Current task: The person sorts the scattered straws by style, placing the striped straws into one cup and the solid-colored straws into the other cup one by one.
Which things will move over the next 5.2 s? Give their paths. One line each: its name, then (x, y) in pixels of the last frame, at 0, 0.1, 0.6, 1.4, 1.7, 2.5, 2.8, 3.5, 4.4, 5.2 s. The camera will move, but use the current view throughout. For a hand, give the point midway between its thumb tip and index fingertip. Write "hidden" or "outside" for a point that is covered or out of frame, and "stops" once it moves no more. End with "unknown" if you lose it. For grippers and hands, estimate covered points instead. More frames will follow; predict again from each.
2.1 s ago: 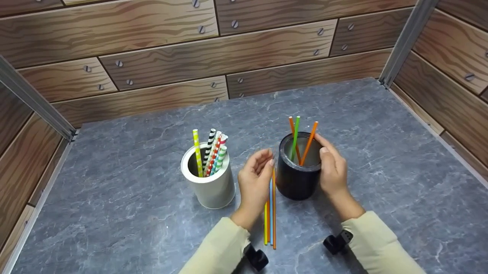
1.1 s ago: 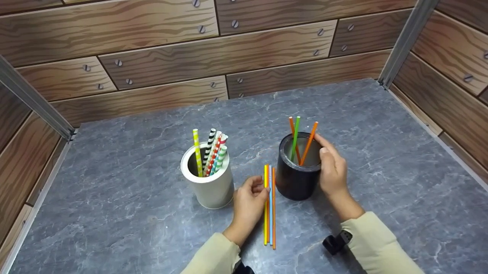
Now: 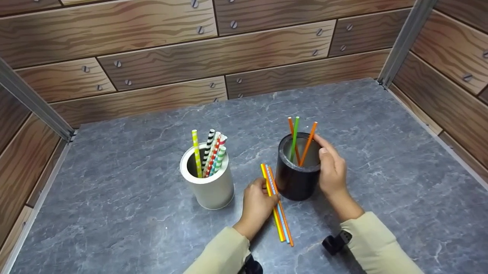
orange straw: (274, 203) (274, 203) (270, 200) (265, 197) (266, 195) (264, 174) (262, 161) (253, 138) (262, 135) (282, 142)
left hand: (280, 193) (280, 193) (276, 192) (274, 189) (275, 186) (271, 166) (268, 156) (260, 138) (267, 137) (288, 147)

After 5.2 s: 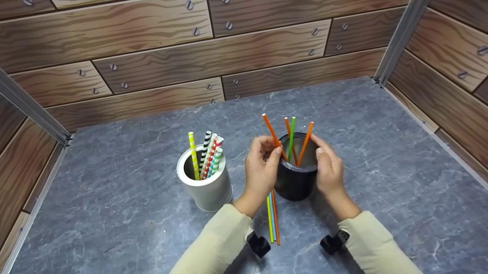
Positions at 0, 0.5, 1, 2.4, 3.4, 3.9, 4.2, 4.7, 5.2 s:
orange straw: (278, 143) (284, 153) stops
yellow straw: (269, 208) (269, 208) (269, 208) (269, 208) (270, 203) (266, 199) (264, 197) stops
left hand: (285, 148) (282, 147) (278, 148) (274, 190) (276, 195) (274, 194) (272, 192) (272, 190) (272, 186)

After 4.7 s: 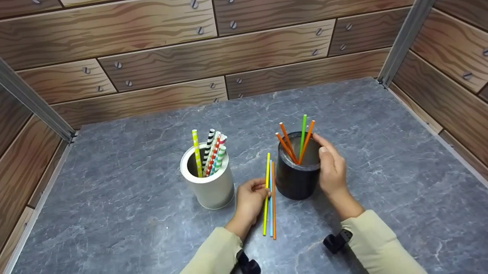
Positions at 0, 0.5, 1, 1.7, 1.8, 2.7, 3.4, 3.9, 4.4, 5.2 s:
yellow straw: (267, 194) (266, 192) (263, 184) (266, 167) (265, 164) (255, 140) (257, 135) (260, 135) (265, 139) (278, 143)
left hand: (275, 189) (274, 185) (270, 178) (272, 165) (271, 162) (263, 142) (267, 139) (268, 138) (273, 142) (287, 150)

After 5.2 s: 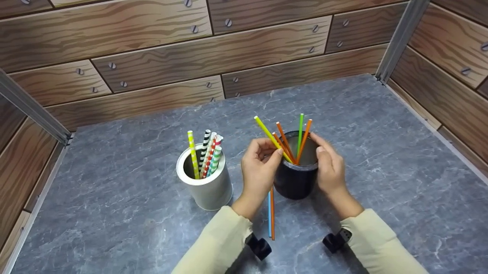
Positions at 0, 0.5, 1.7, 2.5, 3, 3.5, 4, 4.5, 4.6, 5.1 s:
yellow straw: (275, 142) (275, 144) (285, 154) stops
blue straw: (269, 207) (269, 207) (269, 207) (269, 207) (269, 198) (268, 199) (265, 198) (263, 197) (262, 196) (264, 192)
left hand: (284, 150) (285, 150) (272, 157) (275, 183) (277, 188) (275, 188) (276, 190) (275, 187) (274, 187) (273, 183)

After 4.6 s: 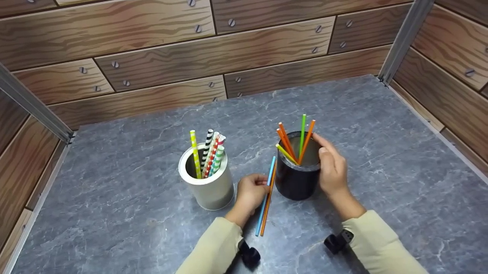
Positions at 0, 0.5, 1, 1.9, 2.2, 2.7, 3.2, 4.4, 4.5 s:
blue straw: (265, 196) (266, 193) (266, 186) (266, 163) (263, 155) (259, 143) (253, 133) (272, 137) (271, 138)
left hand: (276, 187) (275, 183) (273, 175) (271, 155) (267, 148) (264, 140) (257, 132) (275, 137) (276, 138)

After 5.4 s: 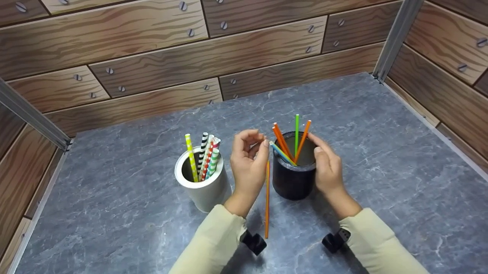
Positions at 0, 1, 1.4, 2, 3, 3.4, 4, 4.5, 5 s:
orange straw: (268, 199) (268, 199) (268, 199) (268, 199) (262, 200) (262, 199) (266, 191) (264, 180) (260, 167)
left hand: (269, 141) (272, 171) (274, 185) (274, 186) (270, 187) (268, 185) (268, 178) (264, 168) (259, 155)

